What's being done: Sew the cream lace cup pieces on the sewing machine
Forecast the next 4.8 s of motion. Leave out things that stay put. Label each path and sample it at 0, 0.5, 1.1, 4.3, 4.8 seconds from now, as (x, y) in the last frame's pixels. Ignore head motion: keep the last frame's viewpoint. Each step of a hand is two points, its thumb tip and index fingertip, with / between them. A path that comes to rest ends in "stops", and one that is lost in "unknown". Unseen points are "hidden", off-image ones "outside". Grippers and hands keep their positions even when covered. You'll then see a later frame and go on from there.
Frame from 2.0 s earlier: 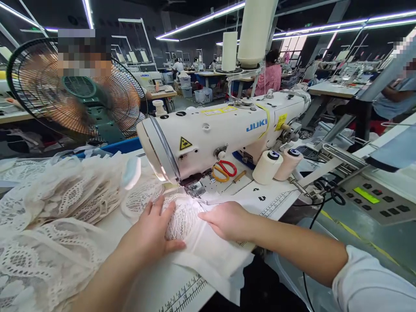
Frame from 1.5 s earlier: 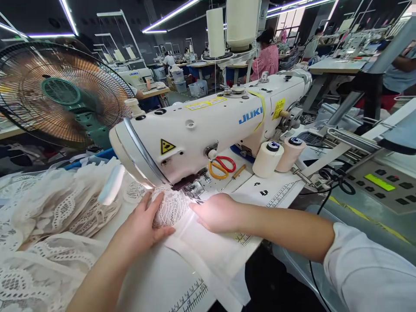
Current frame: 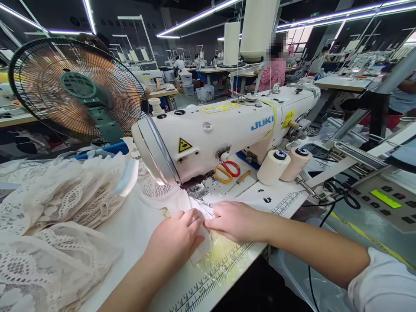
cream lace bra panel: (174, 203) (169, 195) (169, 194) hidden hidden
left hand: (195, 233)/(198, 226) (186, 222)/(197, 218) (192, 224)/(194, 215) unknown
right hand: (215, 232)/(211, 229) (209, 223)/(204, 216) (210, 226)/(204, 218) unknown

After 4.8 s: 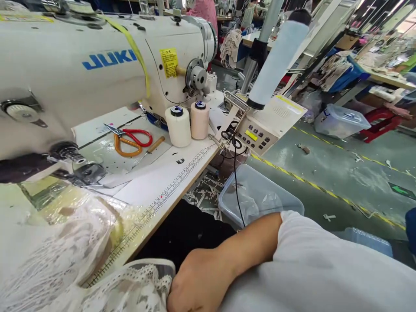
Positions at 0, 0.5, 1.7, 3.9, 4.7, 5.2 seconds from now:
cream lace bra panel: (98, 277) outside outside (129, 248) (92, 262) (63, 261)
right hand: outside/(183, 311) outside (94, 254)/(115, 245) unknown

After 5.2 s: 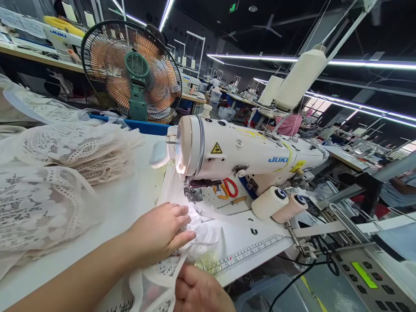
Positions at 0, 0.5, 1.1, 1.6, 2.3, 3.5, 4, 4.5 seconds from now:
cream lace bra panel: (179, 251) (183, 233) (182, 227) (161, 242) (160, 232) (155, 242) (157, 236) (152, 238)
left hand: (192, 230)/(190, 226) (190, 222)/(187, 213) (186, 218)/(182, 201) (162, 227)/(177, 208) (181, 252)/(195, 241) (168, 209)/(183, 208) (169, 200)/(177, 200) (187, 209)/(176, 215)
right hand: (185, 303)/(162, 273) (175, 279)/(149, 252) (167, 260)/(150, 244) (208, 225)/(197, 213) (198, 234)/(201, 242) (198, 216)/(195, 219) (199, 220)/(195, 220) (205, 244)/(204, 215)

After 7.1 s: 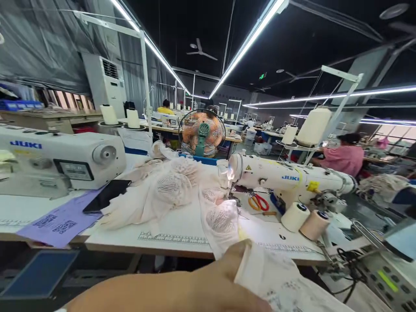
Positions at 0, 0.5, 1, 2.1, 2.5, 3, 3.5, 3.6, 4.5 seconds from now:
cream lace bra panel: (220, 217) (220, 217) (221, 219) (219, 223) (221, 225) (223, 226) (222, 225) (222, 225) (223, 217)
folded cream lace cup pieces: hidden hidden (170, 188) (186, 182) stops

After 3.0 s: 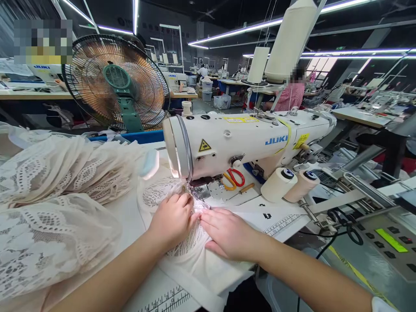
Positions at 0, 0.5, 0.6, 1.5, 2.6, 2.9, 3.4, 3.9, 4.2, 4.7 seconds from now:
cream lace bra panel: (188, 241) (188, 240) (187, 240) (187, 226) (185, 216) (193, 218) (181, 207) (178, 200) (175, 196) (171, 190)
left hand: (195, 212)/(190, 206) (193, 212)/(191, 202) (194, 214)/(192, 202) (184, 236)/(183, 207) (178, 201)/(169, 195) (189, 214)/(191, 205) (211, 277)/(207, 250) (197, 245)/(202, 234) (189, 232)/(200, 227) (180, 215)/(192, 213)
right hand: (203, 248)/(199, 224) (200, 246)/(197, 222) (200, 246)/(197, 221) (207, 246)/(208, 232) (202, 248)/(206, 232) (222, 260)/(222, 251) (224, 266)/(216, 251) (213, 248)/(210, 235) (206, 238)/(208, 226) (197, 235)/(201, 220)

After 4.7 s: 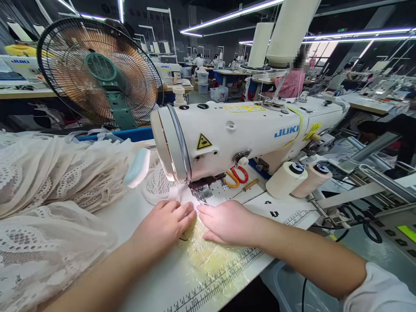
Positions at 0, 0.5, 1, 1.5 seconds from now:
cream lace bra panel: (169, 191) (165, 185) (156, 185) (166, 191)
left hand: (180, 219)/(193, 215) (177, 209)/(189, 201) (175, 198)/(164, 200) (153, 199)/(145, 189)
right hand: (200, 240)/(203, 222) (195, 240)/(199, 217) (200, 243)/(202, 225) (210, 242)/(198, 229)

